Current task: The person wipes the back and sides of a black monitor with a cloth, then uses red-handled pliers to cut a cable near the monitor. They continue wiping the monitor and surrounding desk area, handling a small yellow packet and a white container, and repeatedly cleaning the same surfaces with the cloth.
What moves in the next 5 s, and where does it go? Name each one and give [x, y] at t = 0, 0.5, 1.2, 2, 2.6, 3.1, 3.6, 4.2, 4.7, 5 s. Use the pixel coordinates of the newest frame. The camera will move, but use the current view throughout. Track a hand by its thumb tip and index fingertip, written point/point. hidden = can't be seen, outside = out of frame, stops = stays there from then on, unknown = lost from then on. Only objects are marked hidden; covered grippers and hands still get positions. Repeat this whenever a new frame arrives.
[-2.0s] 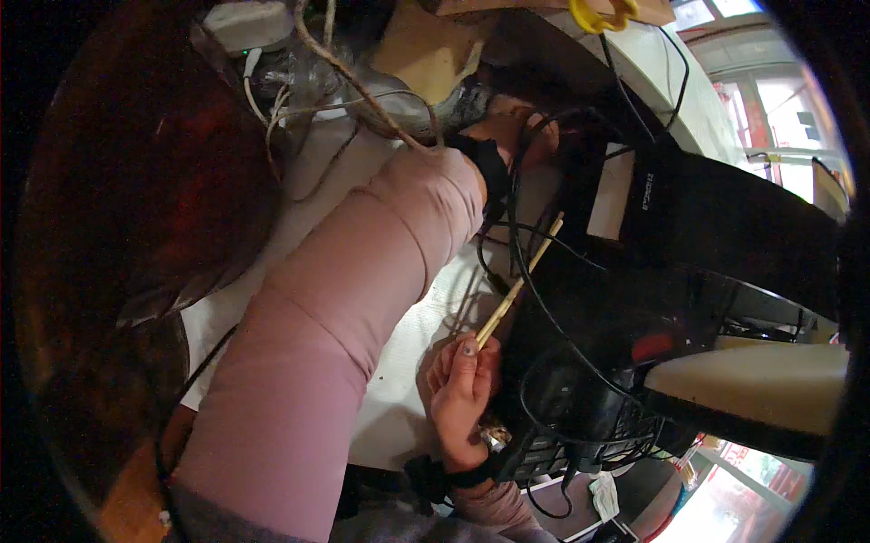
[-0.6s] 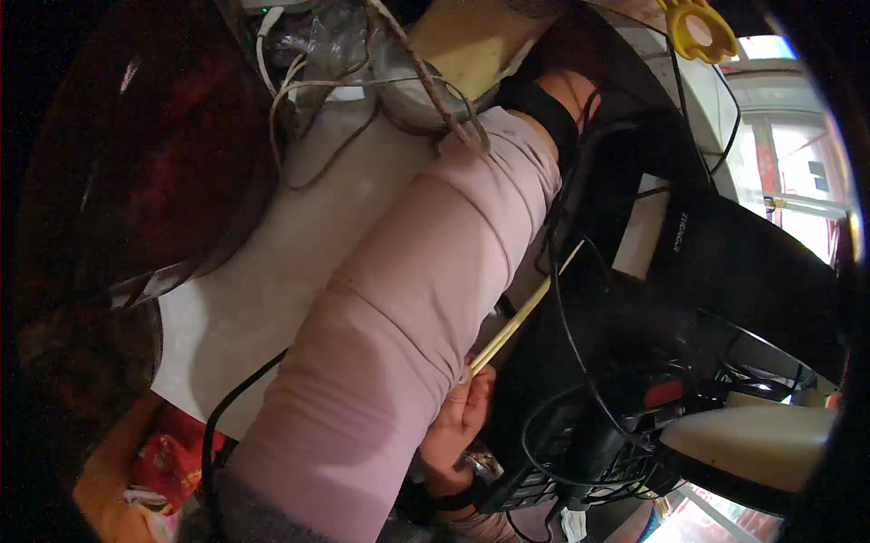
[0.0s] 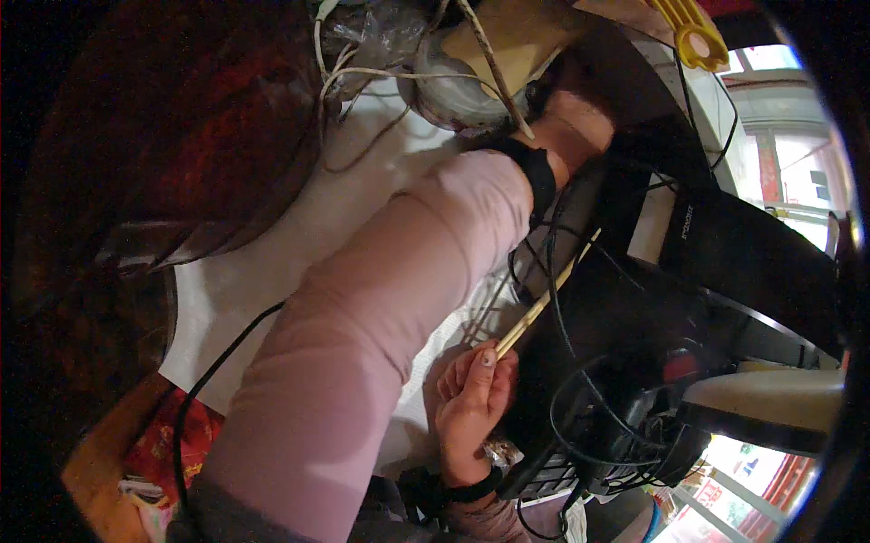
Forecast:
pair of wooden chopsticks: [546, 296] [538, 298] [535, 292] [536, 289] [534, 288] [533, 282] [529, 277] [527, 278] [518, 275] [518, 272]
left hand: [603, 87]/[598, 82] [591, 77]/[589, 67] [590, 121]/[585, 108] [578, 83]/[571, 78] [580, 70]/[576, 61] [583, 88]/[579, 79] [566, 80]/[557, 73] [590, 137]/[585, 140] [588, 159]/[584, 160] [574, 161]/[570, 157]
right hand: [487, 341]/[479, 353] [475, 353]/[471, 362] [472, 347]/[468, 355] [476, 342]/[469, 354] [475, 346]/[468, 349] [473, 339]/[467, 347] [470, 338]/[464, 351] [465, 337]/[460, 347] stops

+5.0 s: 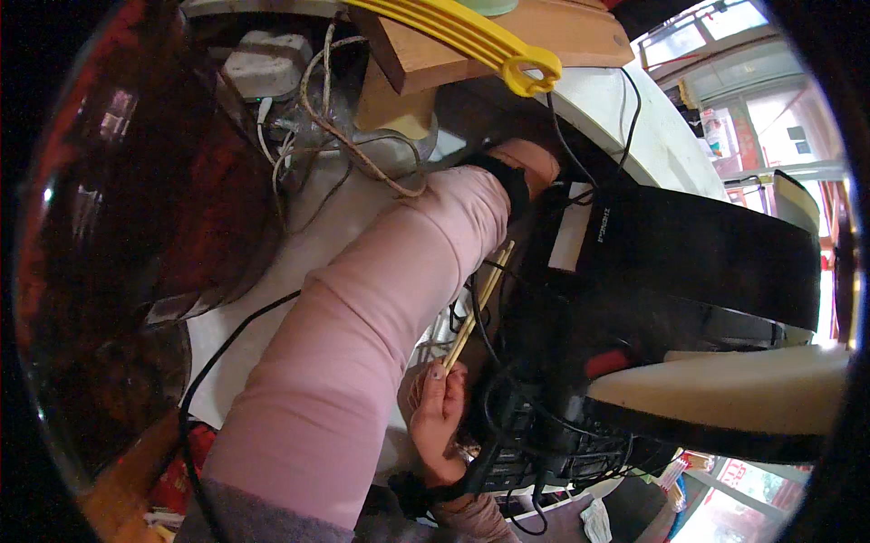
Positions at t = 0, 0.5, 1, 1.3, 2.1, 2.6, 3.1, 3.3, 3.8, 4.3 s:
pair of wooden chopsticks: [478, 307] [472, 299] [473, 301] [472, 305] [456, 313] [439, 330] [416, 339] [423, 339] [417, 351] [437, 352]
gray cleaning cloth: hidden hidden hidden hidden [475, 192] [330, 378] stops
narrow red packet: hidden hidden hidden hidden [473, 198] [272, 355] [306, 369] stops
left hand: [528, 190]/[524, 186] [507, 133]/[503, 128] [513, 148]/[512, 148] [517, 156]/[508, 157] [433, 205]/[444, 175] [273, 331]/[258, 302] [278, 325]/[274, 293] [282, 339]/[276, 302] [433, 248]/[445, 219] [406, 166]/[368, 105]
right hand: [433, 367]/[430, 376] [427, 366]/[422, 365] [434, 359]/[429, 371] [437, 357]/[428, 363] [425, 345]/[417, 356] [414, 372]/[415, 368] [401, 403]/[415, 398] [406, 407]/[419, 405] [399, 407]/[414, 406] [411, 407]/[422, 411]

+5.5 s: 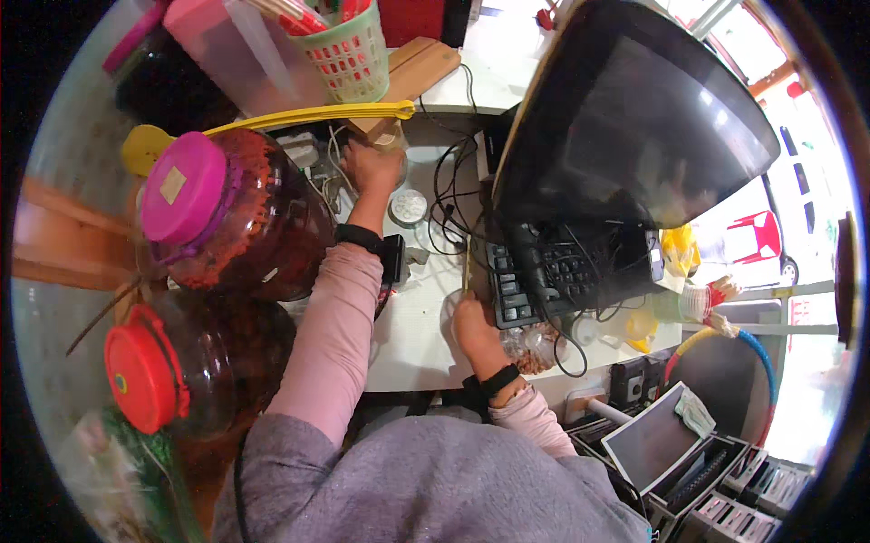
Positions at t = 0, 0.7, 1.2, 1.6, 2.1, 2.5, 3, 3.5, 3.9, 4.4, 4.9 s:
gray cleaning cloth: [412, 258] [412, 258] [412, 258] [412, 258] [412, 258] [412, 258] [412, 258] [412, 258] [373, 274] [376, 282] [337, 297]
cream-yellow plastic container: [385, 137] [371, 145] [368, 157] [365, 185] [368, 190] [377, 191] [384, 237] [337, 325] [353, 318] [353, 300] [372, 331]
round clear plastic tub: [396, 168] [396, 168] [396, 168] [399, 165] [402, 161] [419, 153] [411, 156] stops
left hand: [396, 146]/[359, 134] [376, 162]/[351, 140] [381, 172]/[354, 155] [376, 199]/[347, 169] [375, 210]/[349, 171] [391, 217]/[354, 179] [373, 253]/[367, 213] [304, 320]/[342, 303] [342, 329]/[347, 298] [342, 305]/[342, 290] [348, 297]/[345, 282]
right hand: [462, 309]/[462, 309] [463, 306]/[466, 304] [408, 243]/[410, 239] [399, 184]/[405, 157] [391, 184]/[423, 150] [409, 171]/[438, 155] [395, 205]/[403, 193] [411, 288]/[415, 286] [384, 272]/[399, 270] [412, 269]/[400, 254] [364, 304]/[367, 271]

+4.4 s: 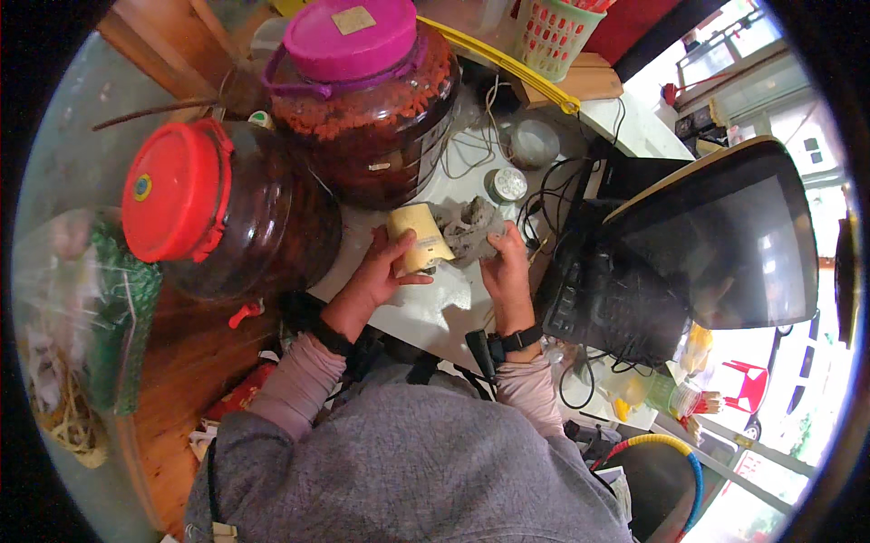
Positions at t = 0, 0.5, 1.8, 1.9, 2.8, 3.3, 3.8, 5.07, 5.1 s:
gray cleaning cloth: [470, 231] [431, 224] [467, 243] [450, 237] [469, 257] [468, 252] [477, 257] [466, 227] [460, 230]
cream-yellow plastic container: [420, 236] [421, 274] [423, 245] [419, 268] [430, 253] [415, 242] [423, 245] [425, 269] [428, 272]
left hand: [409, 235]/[409, 222] [417, 232]/[417, 216] [413, 245]/[424, 227] [416, 243]/[435, 239] [415, 243]/[433, 228] [402, 254]/[420, 231] [413, 230]/[432, 226] [414, 246]/[431, 249] [413, 247]/[432, 254]
right hand: [492, 238]/[486, 220] [433, 245]/[451, 217] [455, 263]/[458, 234] [439, 256]/[452, 228] [492, 228]/[473, 220] [466, 245]/[456, 239] [491, 235]/[465, 246] [448, 238]/[449, 239] [455, 233]/[454, 235]

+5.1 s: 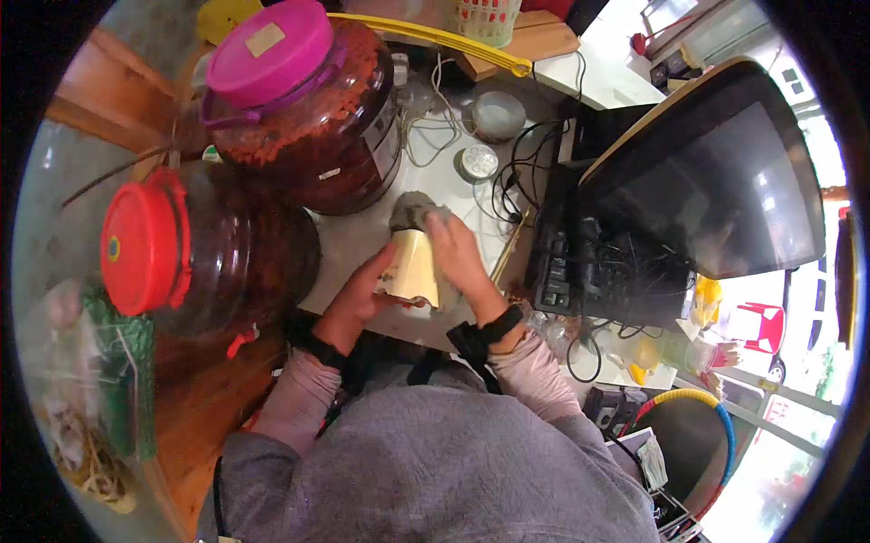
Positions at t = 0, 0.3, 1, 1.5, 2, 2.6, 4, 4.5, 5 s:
gray cleaning cloth: [432, 220] [438, 252] [439, 243] [463, 258] [453, 264] [446, 288] [432, 269] [438, 278] [438, 279]
cream-yellow plastic container: [411, 267] [392, 248] [399, 262] [398, 242] [406, 252] [458, 202] [514, 99] [529, 102] [552, 109]
left hand: [390, 245]/[412, 247] [393, 259]/[407, 227] [376, 242]/[415, 242] [388, 247]/[404, 224] [415, 280]/[400, 230] [464, 236]/[448, 183] [513, 128]/[491, 85] [532, 122]/[511, 85] [546, 123]/[540, 122]
right hand: [429, 223]/[431, 225] [434, 243]/[427, 243] [435, 221]/[435, 224] [483, 231]/[471, 226] [463, 246]/[461, 247] [447, 276]/[456, 274] [446, 283]/[453, 277] stops

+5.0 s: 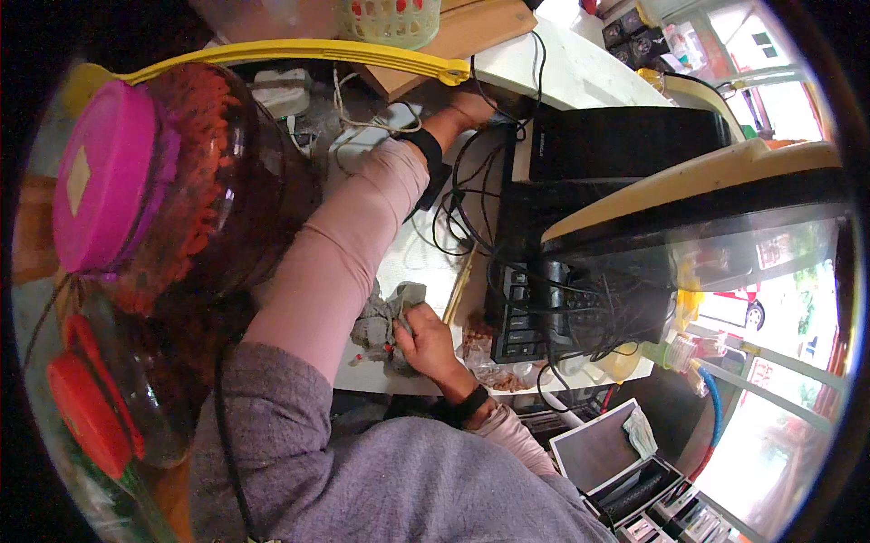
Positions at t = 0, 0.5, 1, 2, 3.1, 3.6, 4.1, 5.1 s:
gray cleaning cloth: [389, 320] [387, 320] [388, 319] [395, 323] [390, 337] [372, 339] [390, 343] [375, 293]
narrow red packet: [386, 350] [386, 350] [386, 350] [386, 350] [386, 350] [417, 354] [403, 377] hidden
small round white-topped container: [415, 187] [415, 187] [415, 187] [390, 216] [279, 302] [279, 311] stops
left hand: [494, 114]/[487, 112] [486, 123]/[476, 114] [487, 119]/[469, 112] [394, 227]/[395, 192] [304, 313]/[288, 283] [340, 340]/[327, 305] [391, 390]/[397, 370] [325, 330]/[315, 337]
right hand: [399, 328]/[404, 316] [398, 327]/[403, 316] [398, 328]/[404, 318] [405, 315]/[415, 319] [429, 332]/[437, 327] [447, 352]/[441, 343] [415, 388]/[401, 376] [391, 279]/[393, 265]

